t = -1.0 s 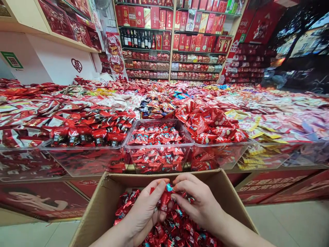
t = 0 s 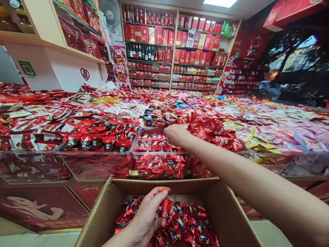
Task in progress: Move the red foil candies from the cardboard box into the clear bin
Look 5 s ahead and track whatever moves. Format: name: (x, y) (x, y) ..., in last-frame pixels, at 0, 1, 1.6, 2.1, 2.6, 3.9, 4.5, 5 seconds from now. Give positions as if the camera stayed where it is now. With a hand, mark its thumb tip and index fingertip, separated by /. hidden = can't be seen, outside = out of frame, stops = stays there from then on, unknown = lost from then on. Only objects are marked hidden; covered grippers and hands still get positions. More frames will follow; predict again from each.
red foil candy: (166, 207) (174, 197) (169, 199) hidden hidden hidden hidden hidden
red foil candy: hidden hidden hidden hidden (167, 206) (176, 189) (174, 188) hidden
left hand: (167, 188)/(169, 190) (171, 188)/(176, 184) (167, 186)/(172, 197) (167, 189)/(174, 199) (165, 188)/(171, 194) (176, 199)/(173, 185) (164, 185)/(167, 184) (159, 214)/(166, 189)
right hand: (168, 136)/(168, 138) (178, 202)/(180, 205) (180, 208)/(169, 204) (176, 140)/(174, 142) unknown

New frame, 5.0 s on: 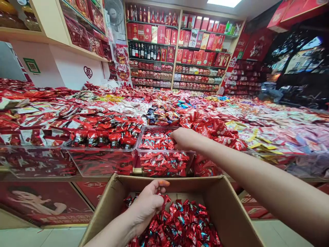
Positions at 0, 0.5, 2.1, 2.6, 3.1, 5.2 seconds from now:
red foil candy: (165, 200) (172, 188) hidden hidden hidden hidden
left hand: (162, 209)/(169, 186) (175, 193)/(171, 177) outside/(168, 246) unknown
right hand: (178, 144)/(175, 143) (180, 173)/(178, 173) (163, 137)/(167, 139) (179, 246)/(171, 228) outside outside

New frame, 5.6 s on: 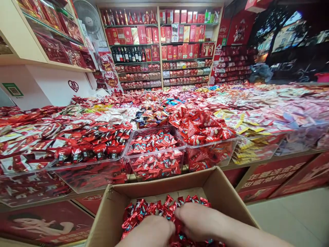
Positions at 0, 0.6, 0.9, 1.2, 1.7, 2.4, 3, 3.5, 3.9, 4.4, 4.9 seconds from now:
red foil candy: hidden hidden (159, 176) (160, 172) (164, 166) (167, 154) hidden hidden hidden hidden hidden
handful of red foil candies: hidden (158, 180) (149, 180) (152, 182) (154, 178) (153, 183) (152, 188) (153, 188) stops
right hand: (189, 230)/(182, 229) (165, 190)/(162, 186) (162, 179)/(162, 180) (166, 173)/(168, 180) (170, 168)/(167, 167) (171, 153)/(169, 154) (136, 144)/(140, 146) (134, 134)/(140, 139) (138, 152)/(140, 150) (134, 135)/(141, 142) (135, 136)/(140, 143)

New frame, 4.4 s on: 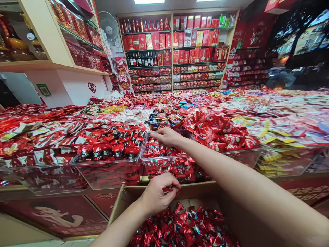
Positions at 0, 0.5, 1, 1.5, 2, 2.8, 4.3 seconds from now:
handful of red foil candies: (169, 189) (169, 189) (168, 189) (169, 189) (175, 189) (171, 188) (176, 201)
left hand: (175, 188)/(182, 192) (176, 188)/(182, 191) (176, 188)/(183, 192) (176, 187)/(181, 185) (186, 183)/(185, 181) (186, 183)/(189, 182) (192, 200)/(197, 203)
right hand: (150, 136)/(156, 143) (151, 137)/(155, 144) (155, 148)/(158, 148) (158, 158)/(158, 160) (194, 199)/(189, 185) (196, 182)/(196, 189) (180, 150)/(175, 153)

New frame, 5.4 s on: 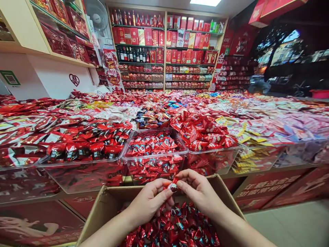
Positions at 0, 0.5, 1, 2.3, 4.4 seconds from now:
red foil candy: hidden hidden (159, 197) (174, 189) hidden
left hand: (172, 189)/(175, 186) (166, 182)/(170, 187) (160, 212)/(173, 189) (175, 195)/(169, 187) (175, 234)/(177, 234)
right hand: (178, 182)/(176, 179) (182, 195)/(170, 186) (153, 139)/(155, 139) (181, 193)/(177, 186) outside

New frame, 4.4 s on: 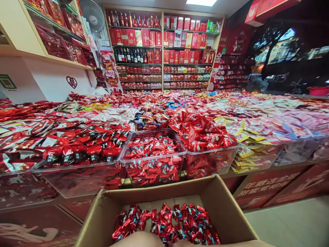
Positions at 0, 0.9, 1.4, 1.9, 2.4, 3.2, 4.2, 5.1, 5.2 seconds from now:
red foil candy: hidden hidden (172, 192) (173, 194) (171, 192) (162, 189) hidden hidden hidden
handful of red foil candies: hidden (169, 224) (166, 223) (163, 218) (157, 219) (152, 223) (157, 228) (158, 231) (157, 231)
left hand: (176, 237)/(177, 237) (180, 207)/(179, 199) (174, 201)/(172, 200) (170, 197)/(167, 199) (167, 196)/(167, 196) (160, 206)/(163, 203) (167, 213)/(167, 207) stops
right hand: outside (175, 228)/(166, 201) (172, 189)/(172, 199) (177, 193)/(177, 195) (181, 194)/(173, 186) (175, 184)/(160, 180) (146, 138)/(147, 140) (140, 151)/(135, 148) (140, 152)/(136, 151)

